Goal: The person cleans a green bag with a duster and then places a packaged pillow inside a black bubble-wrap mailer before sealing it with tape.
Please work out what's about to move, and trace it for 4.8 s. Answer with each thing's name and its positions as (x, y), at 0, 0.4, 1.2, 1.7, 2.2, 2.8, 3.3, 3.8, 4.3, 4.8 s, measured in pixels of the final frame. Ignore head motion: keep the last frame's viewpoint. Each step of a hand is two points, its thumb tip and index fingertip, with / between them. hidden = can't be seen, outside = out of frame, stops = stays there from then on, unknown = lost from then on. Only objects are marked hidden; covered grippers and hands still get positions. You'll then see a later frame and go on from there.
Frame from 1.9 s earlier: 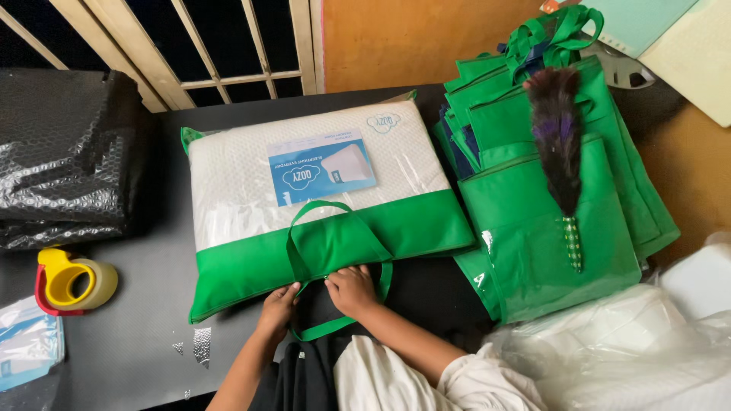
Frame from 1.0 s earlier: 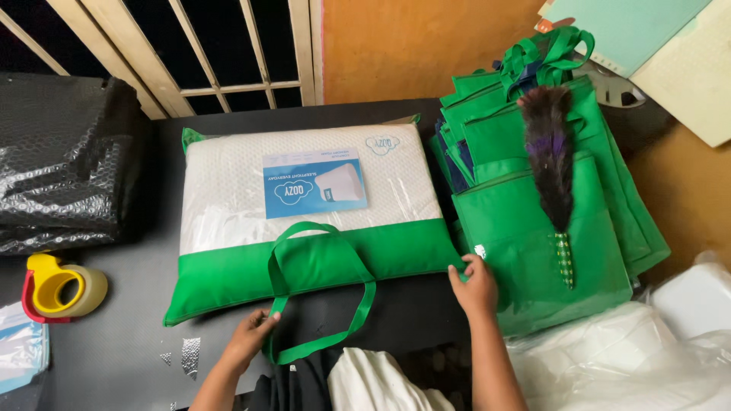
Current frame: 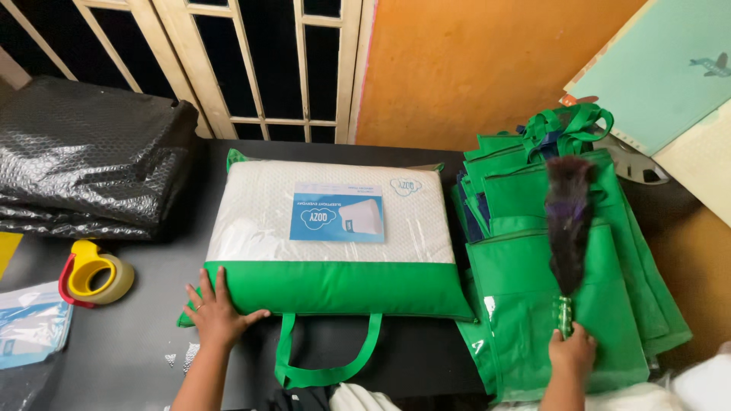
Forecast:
pillow in green carry bag: (333, 240) (334, 240) (312, 256) (305, 260) stops
feather duster: (568, 237) (506, 197) (306, 196) (286, 199) (269, 222) (322, 257) (313, 272) (343, 206) (370, 201) (385, 280)
left hand: (269, 315)/(218, 268) (240, 320)/(206, 303) (202, 328)/(180, 303) (218, 274)/(180, 264) (209, 279)/(180, 264) (206, 281)/(180, 265) stops
right hand: (557, 329)/(575, 323) (496, 271)/(497, 268) (356, 247)/(355, 232) (355, 243)/(353, 228) (355, 250)/(351, 239) (416, 275)/(408, 264) (413, 289)/(403, 277) (416, 264)/(412, 248) (425, 257)/(424, 244) (477, 313)/(467, 302)

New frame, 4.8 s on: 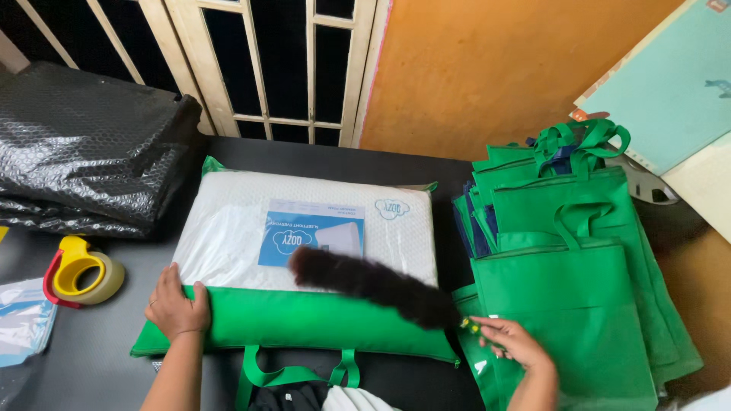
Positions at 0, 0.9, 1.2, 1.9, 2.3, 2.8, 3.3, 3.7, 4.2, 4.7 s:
pillow in green carry bag: (308, 263) (308, 263) (308, 263) (308, 263) (308, 263) (316, 274) (292, 325) (319, 269) (315, 265) (315, 265)
feather duster: (388, 291) (447, 240) (386, 264) (607, 227) (608, 254) (605, 260) (605, 260) (605, 260) (605, 260) (590, 239)
left hand: (197, 285)/(173, 263) (197, 284)/(173, 264) (197, 284)/(173, 265) (197, 284)/(173, 263) (184, 279)/(158, 265) (163, 299)/(155, 313) (15, 280)/(63, 274) (222, 275)/(186, 247) (202, 293)/(177, 274) (184, 293)/(174, 279)
right hand: (483, 331)/(472, 318) (496, 317)/(495, 301) (480, 337)/(470, 318) (584, 319)/(602, 308) (558, 321)/(584, 305) (464, 315)/(467, 310) (549, 327)/(556, 299) (422, 282)/(451, 259) (568, 315)/(602, 313) (556, 309)/(563, 309)

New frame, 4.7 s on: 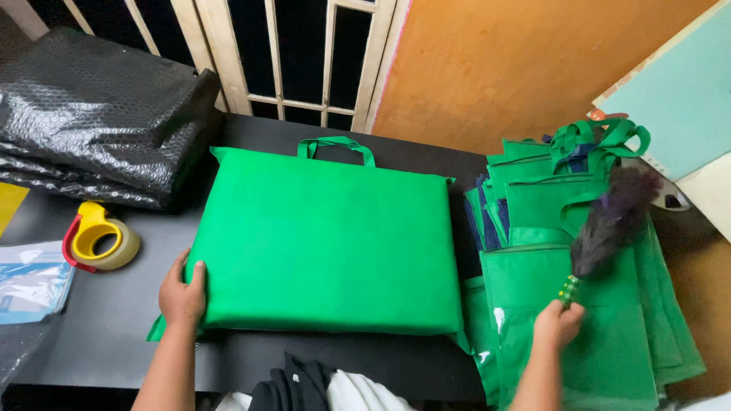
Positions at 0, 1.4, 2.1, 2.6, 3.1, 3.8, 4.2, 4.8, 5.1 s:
feather duster: (602, 237) (328, 190) (333, 191) (366, 232) (324, 295) (327, 276) (394, 207) (468, 226) (372, 292)
right hand: (562, 304)/(569, 305) (392, 243)/(391, 233) (386, 247)/(387, 235) (449, 281)/(444, 271) (434, 306)/(424, 296) (431, 299)/(426, 290) (457, 285)/(452, 277) (510, 305)/(509, 298) (477, 328)/(468, 318)

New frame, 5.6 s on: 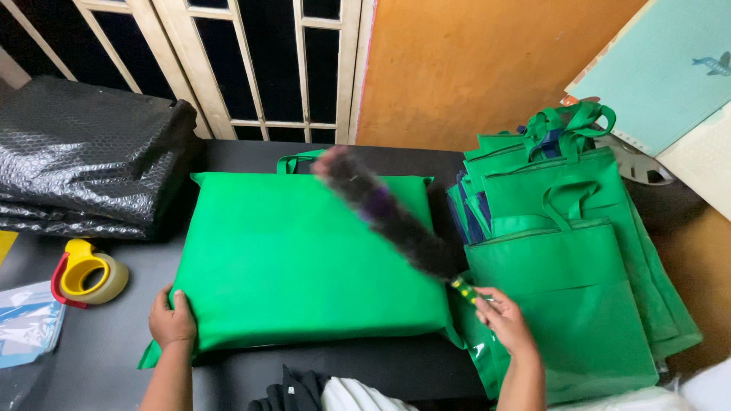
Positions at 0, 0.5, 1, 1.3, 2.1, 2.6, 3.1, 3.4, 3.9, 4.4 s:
feather duster: (396, 225) (484, 215) (600, 246) (593, 240) hidden hidden hidden hidden (468, 223) (468, 223)
yellow and red tape dispenser: (89, 276) (89, 276) (89, 276) (89, 276) (89, 276) (81, 293) outside outside outside outside
black bubble-wrap sheet: (91, 145) (91, 145) (91, 145) (91, 145) (91, 145) (91, 145) (91, 145) (91, 145) (91, 145) (54, 198)
left hand: (177, 292)/(172, 284) (175, 292)/(171, 283) (178, 294)/(172, 287) (178, 297)/(174, 289) (174, 293)/(163, 278) (124, 310)/(115, 306) outside outside (171, 211)/(143, 178) (84, 279)/(85, 270)
right hand: (477, 302)/(472, 292) (520, 287)/(526, 279) (579, 322)/(594, 317) (580, 324)/(594, 315) (343, 282)/(358, 248) (347, 280)/(363, 248) (347, 280)/(362, 249) (349, 281)/(362, 250) (348, 281)/(362, 251) (342, 282)/(356, 251)

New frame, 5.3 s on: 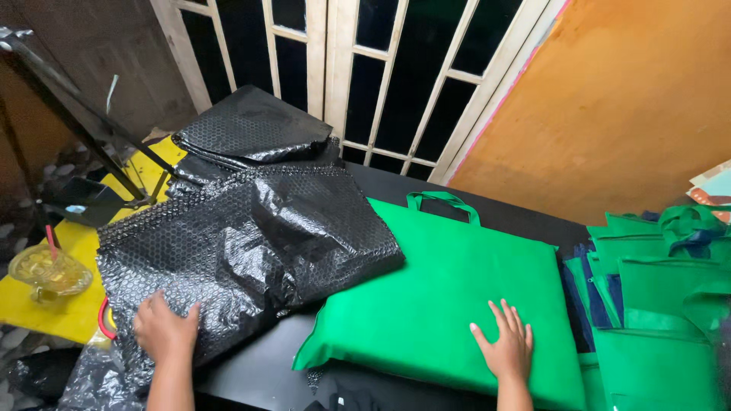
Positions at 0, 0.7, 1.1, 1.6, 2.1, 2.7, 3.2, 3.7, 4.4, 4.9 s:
pillow in green carry bag: (448, 299) (448, 299) (448, 299) (448, 299) (448, 299) (448, 299) (448, 299) (434, 298) (619, 337) (629, 359)
black bubble-wrap sheet: (246, 257) (245, 257) (241, 270) (261, 286) (281, 286) (187, 275) (172, 275) (222, 267) (310, 281) (355, 294)
left hand: (198, 304)/(160, 294) (185, 316)/(179, 305) (310, 378)/(315, 360) (289, 316)/(285, 300) (210, 288)/(205, 272) (145, 301)/(95, 302) (315, 337)/(299, 316) (321, 305)/(307, 306) (447, 337)/(443, 329) (474, 336)/(459, 309)
right hand: (473, 328)/(491, 303) (472, 327)/(491, 303) (414, 323)/(416, 304) (397, 336)/(398, 317) (421, 333)/(416, 321) (326, 342)/(340, 302) (434, 325)/(443, 303) (581, 380)/(571, 393) outside outside

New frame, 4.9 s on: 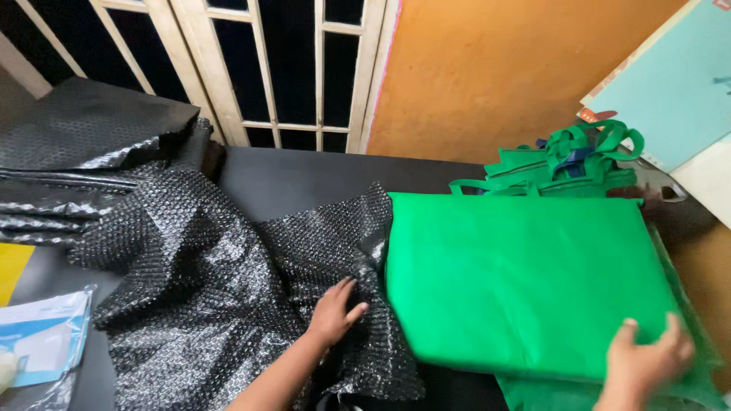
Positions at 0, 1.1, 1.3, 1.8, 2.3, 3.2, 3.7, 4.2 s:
pillow in green carry bag: (525, 285) (510, 281) (510, 281) (510, 281) (510, 281) (510, 281) (531, 277) (530, 270)
black bubble-wrap sheet: (234, 291) (100, 329) (86, 340) (97, 323) (105, 315) (157, 296) (172, 296) (195, 294)
right hand: (634, 324)/(672, 316) (314, 331)/(324, 304) (279, 326)/(294, 283) (346, 259)/(351, 255) (288, 328)/(293, 279) (379, 307)/(379, 297) (384, 286)/(404, 281) (400, 279)/(431, 274)

